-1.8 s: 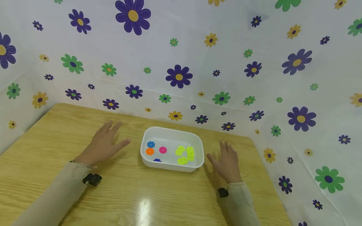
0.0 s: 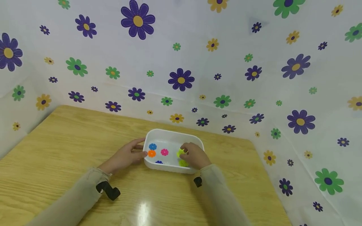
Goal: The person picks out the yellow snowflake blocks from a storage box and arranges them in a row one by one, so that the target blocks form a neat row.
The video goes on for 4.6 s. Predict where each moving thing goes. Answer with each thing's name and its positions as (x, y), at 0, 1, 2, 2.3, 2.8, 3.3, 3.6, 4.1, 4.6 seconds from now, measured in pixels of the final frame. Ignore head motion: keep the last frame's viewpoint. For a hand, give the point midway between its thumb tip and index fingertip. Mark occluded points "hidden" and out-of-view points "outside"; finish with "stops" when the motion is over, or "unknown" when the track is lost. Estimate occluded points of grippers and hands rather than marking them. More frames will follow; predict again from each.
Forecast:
yellow snowflake block: hidden hidden (184, 148) (196, 147) (214, 154) (213, 162) stops
right hand: (181, 152) (180, 153) (187, 146) (199, 144) (215, 150) (215, 158) stops

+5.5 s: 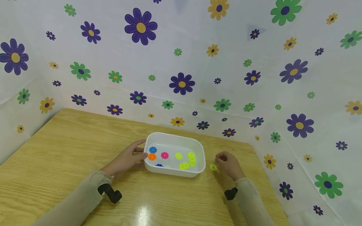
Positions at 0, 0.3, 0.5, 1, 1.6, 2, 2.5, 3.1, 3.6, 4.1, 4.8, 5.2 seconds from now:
yellow snowflake block: (179, 156) (179, 156) (179, 156) (179, 156) (179, 156) (178, 156) (177, 157) (176, 157) (175, 155) (175, 155) (197, 148) (215, 154)
right hand: (216, 157) (209, 151) (203, 150) (191, 149) (179, 152) (178, 154) (179, 156) (179, 155) (178, 153) (178, 152) (200, 146) (217, 150)

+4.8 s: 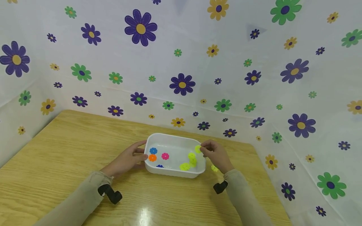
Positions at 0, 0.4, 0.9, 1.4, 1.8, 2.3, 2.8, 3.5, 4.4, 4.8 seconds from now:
yellow snowflake block: (198, 149) (216, 155) (224, 168) (222, 168) stops
right hand: (201, 147) (218, 151) (225, 164) (223, 165) (222, 166) (222, 165) (220, 159) (191, 158) (180, 163) (178, 163)

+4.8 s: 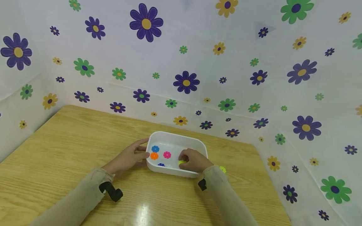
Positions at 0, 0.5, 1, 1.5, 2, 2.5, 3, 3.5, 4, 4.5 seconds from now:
yellow snowflake block: (182, 163) (180, 163) (183, 150) (206, 147) (232, 165) (230, 171) stops
right hand: (180, 162) (181, 159) (186, 148) (210, 145) (233, 162) (232, 168) stops

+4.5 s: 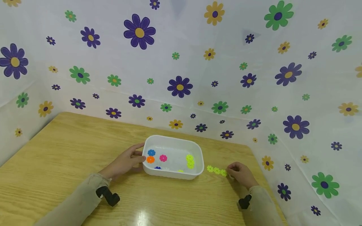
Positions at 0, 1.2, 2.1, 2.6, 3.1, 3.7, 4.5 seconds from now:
yellow snowflake block: hidden hidden (186, 160) (182, 160) (180, 161) (177, 162) (175, 157)
right hand: (227, 167) (185, 158) (183, 160) (180, 160) (179, 160) (179, 159) (179, 155)

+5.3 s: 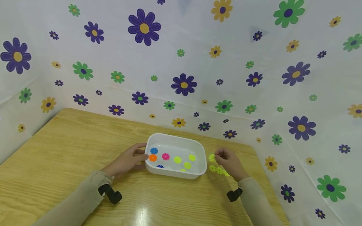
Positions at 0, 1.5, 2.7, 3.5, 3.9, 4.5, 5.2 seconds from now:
yellow snowflake block: (213, 158) (232, 174) stops
right hand: (215, 155) (234, 170) (224, 157) (184, 153) (180, 158) (179, 160) (177, 160)

